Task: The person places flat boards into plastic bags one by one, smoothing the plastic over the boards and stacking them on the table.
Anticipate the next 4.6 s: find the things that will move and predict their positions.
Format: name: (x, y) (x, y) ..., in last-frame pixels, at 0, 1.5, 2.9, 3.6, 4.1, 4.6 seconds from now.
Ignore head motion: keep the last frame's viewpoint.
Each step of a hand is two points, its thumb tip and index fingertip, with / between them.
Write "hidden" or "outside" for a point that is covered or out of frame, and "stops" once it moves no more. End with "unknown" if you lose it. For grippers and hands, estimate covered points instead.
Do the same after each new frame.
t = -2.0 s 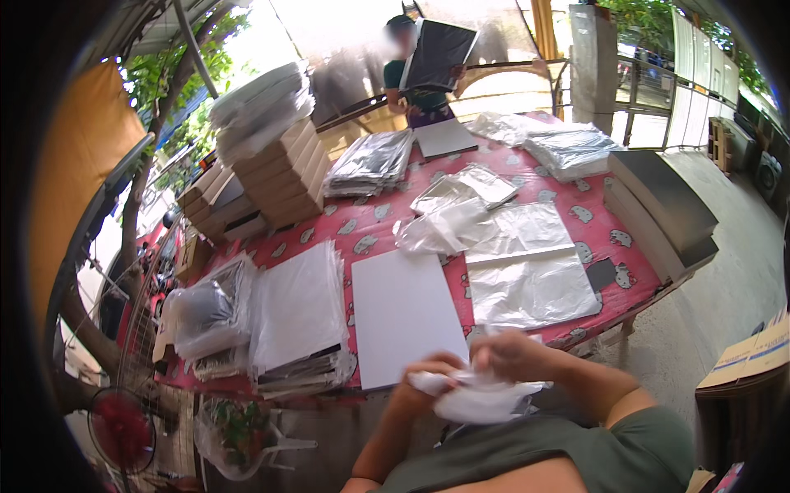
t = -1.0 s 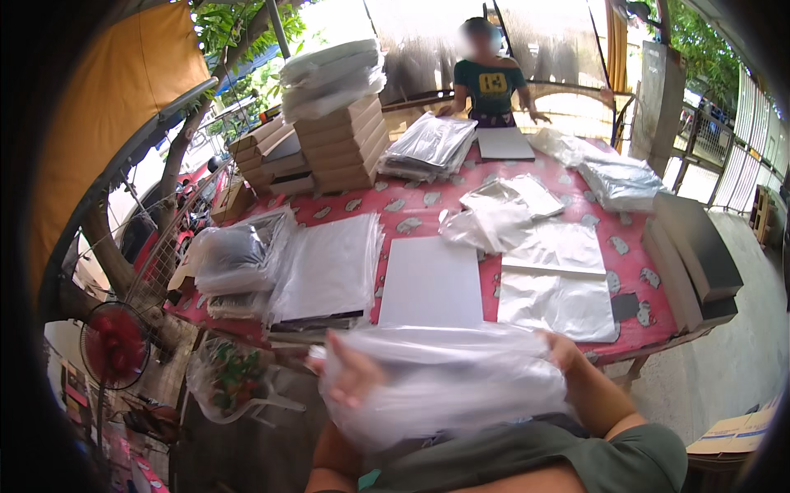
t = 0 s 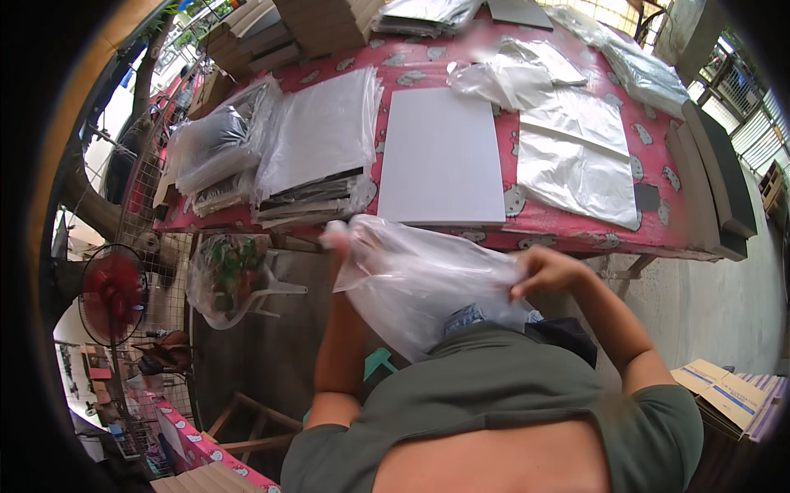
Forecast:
flat board, white on one side and black on the other: (442, 153) (384, 69) (398, 150) hidden hidden hidden
bunch of clear plastic bags: (417, 281) (407, 182) (405, 265) (315, 351) (438, 351) (429, 350)
clear plastic bag: hidden (378, 48) (396, 141) hidden hidden hidden
left hand: (376, 240)/(400, 246) (339, 146)/(332, 127) (329, 235)/(327, 226) (262, 375)/(246, 375) (458, 346)/(455, 332) (439, 331)/(421, 320)
right hand: (516, 293)/(507, 286) (460, 69)/(460, 65) (484, 244)/(473, 195) (447, 316)/(444, 312) (487, 272)/(485, 260) (439, 334)/(437, 327)

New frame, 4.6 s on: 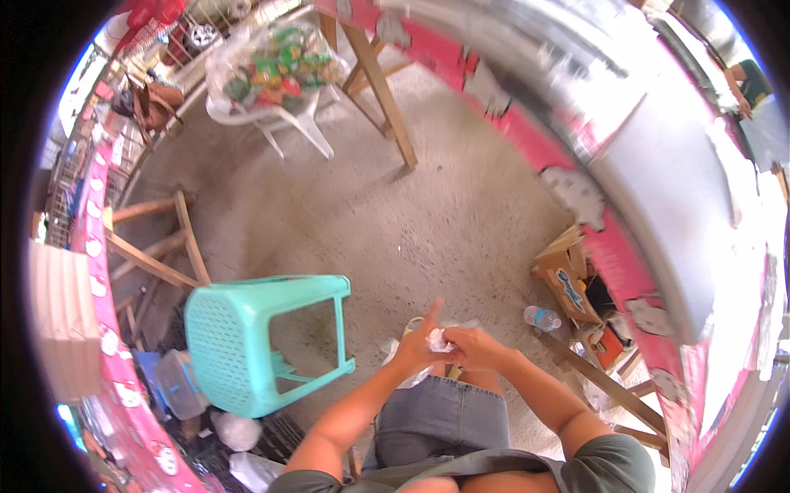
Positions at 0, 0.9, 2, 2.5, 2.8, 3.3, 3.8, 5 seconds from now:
bunch of clear plastic bags: (417, 355) hidden (481, 341) (487, 328) (467, 320) (503, 339) (466, 426) (669, 306)

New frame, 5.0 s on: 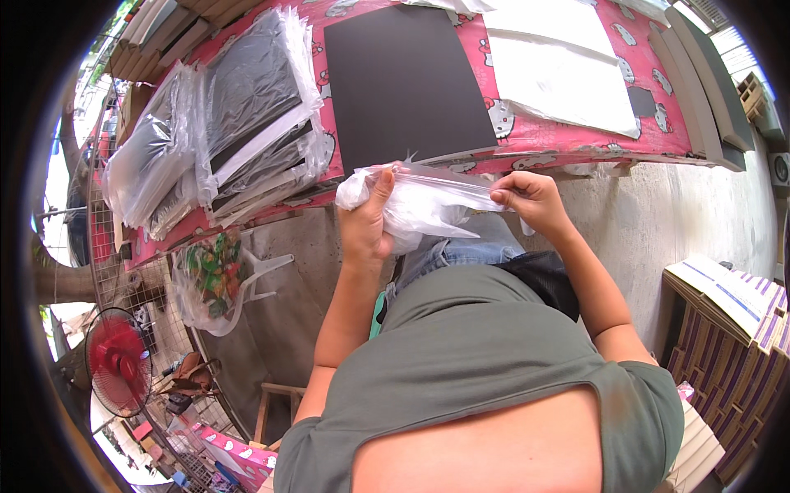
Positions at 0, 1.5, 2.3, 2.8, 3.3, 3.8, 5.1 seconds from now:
bunch of clear plastic bags: (413, 203) (465, 196) (470, 193) (427, 218) (403, 219) (353, 271) (425, 165)
left hand: (385, 170)/(387, 168) (451, 161)/(450, 148) (427, 221)/(423, 213) (290, 226)/(322, 186) (292, 229)/(322, 224) (255, 352)/(275, 337) (369, 137)/(364, 138)
right hand: (495, 194)/(495, 192) (545, 197)/(557, 148) (549, 121)/(536, 133) (540, 218)/(534, 213) (526, 227)/(506, 214) (367, 234)/(354, 224) (363, 185)/(355, 178)

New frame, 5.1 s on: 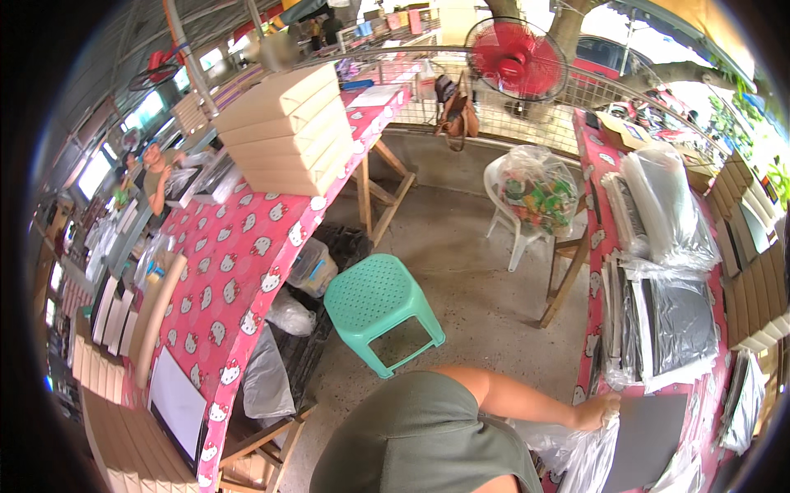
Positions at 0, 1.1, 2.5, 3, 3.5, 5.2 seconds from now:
flat board, black on one side and white on the other: (644, 441) (644, 441) (714, 434) (685, 448) (688, 450) (605, 454)
bunch of clear plastic bags: (574, 450) (564, 441) (674, 414) (638, 428) (660, 422) (533, 433)
clear plastic bag: hidden hidden (735, 425) (719, 448) (720, 446) (614, 453)
left hand: (608, 416)/(610, 413) (585, 404)/(593, 401) (744, 369)/(743, 367) (705, 396)/(700, 392) (725, 389)/(722, 381) (536, 426)/(561, 423)
right hand: (586, 406)/(592, 402) (606, 431)/(609, 428) unknown

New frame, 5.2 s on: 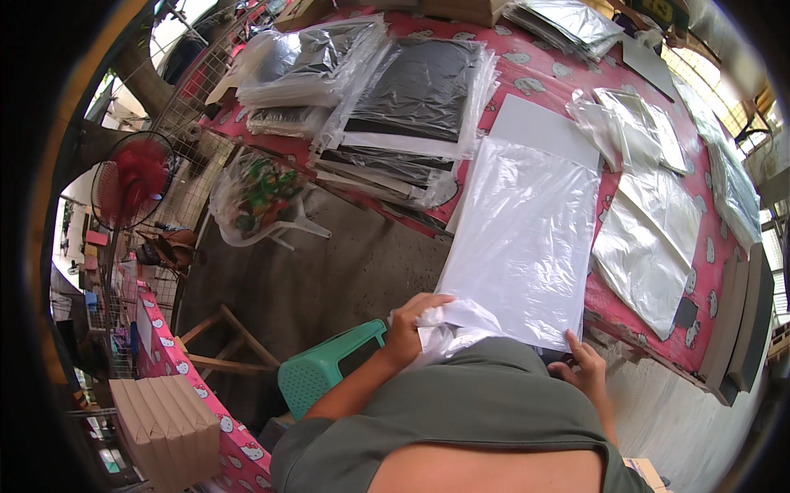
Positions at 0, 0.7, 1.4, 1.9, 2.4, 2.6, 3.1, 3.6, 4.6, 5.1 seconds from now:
flat board, black on one side and white on the other: (521, 244) (401, 99) (414, 103) stops
flat board, white on one side and black on the other: (543, 133) (543, 133) (543, 133) (543, 133) (543, 133) (543, 133) (543, 133) (543, 133) (534, 191) (551, 236)
bunch of clear plastic bags: (451, 330) (368, 244) (470, 260) (509, 276) (498, 311) (470, 304) (460, 296) (483, 293) (481, 284) (430, 301)
clear plastic bag: (521, 240) (403, 98) (415, 101) stops
clear plastic bag: hidden hidden hidden hidden hidden hidden hidden hidden (504, 259) (565, 245)
left hand: (445, 323)/(452, 295) (292, 211)/(304, 200) (445, 210)/(445, 206) (480, 207)/(485, 219) (468, 262)/(471, 273) (412, 248)/(426, 269) (381, 242)/(418, 240) (407, 217)/(444, 224) (450, 232)/(449, 217) (418, 198)/(427, 159)
right hand: (565, 356)/(570, 330) (438, 158)/(448, 141) (509, 213)/(511, 208) (559, 221)/(559, 214) (547, 346)/(529, 327) (531, 350)/(531, 327) (540, 333)/(535, 323) (548, 313)/(547, 310) (568, 274)/(575, 270) (685, 299)/(684, 261)

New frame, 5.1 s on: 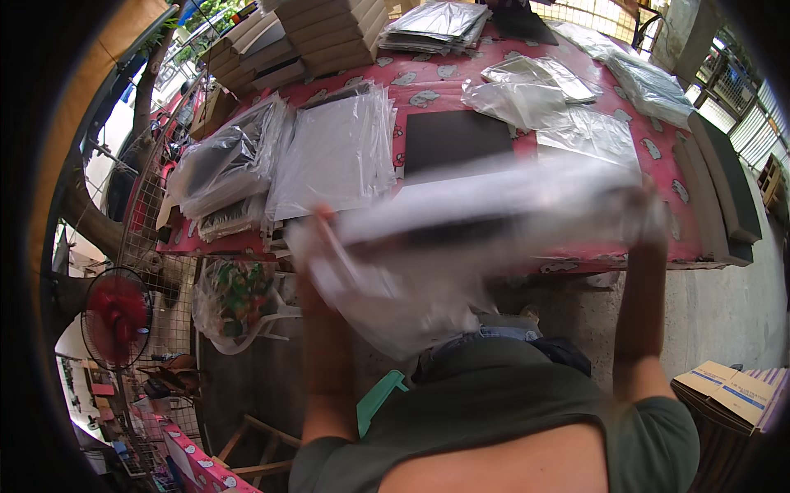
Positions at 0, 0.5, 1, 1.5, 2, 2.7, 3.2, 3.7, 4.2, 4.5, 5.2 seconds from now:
flat board, white on one side and black on the other: (475, 207) (453, 110) (472, 227) (462, 230) (324, 140) (324, 163) stops
bunch of clear plastic bags: (395, 308) (464, 230) (428, 312) (431, 333) (340, 247) (398, 282) (452, 282) (451, 281) (437, 293) (435, 307) (433, 297)
clear plastic bag: (481, 203) (452, 103) (470, 202) (461, 220) (322, 133) (322, 155) stops
left hand: (344, 226)/(340, 194) (387, 171)/(386, 177) (418, 268)/(406, 250) (405, 321)/(402, 314) (242, 248)/(235, 247) (334, 264)/(336, 238) (377, 259)/(384, 254) (369, 253)/(375, 251) (387, 274)/(401, 284) (353, 291)/(382, 282) (375, 273)/(401, 264)
right hand: (628, 189)/(609, 161) (524, 156)/(526, 160) (530, 228)/(526, 230) (540, 314)/(538, 301) (369, 184)/(375, 180) (455, 221)/(466, 220) (517, 237)/(518, 243) (512, 234)/(516, 237) (520, 262)/(520, 269) (511, 282)/(513, 284) (524, 274)/(517, 269)

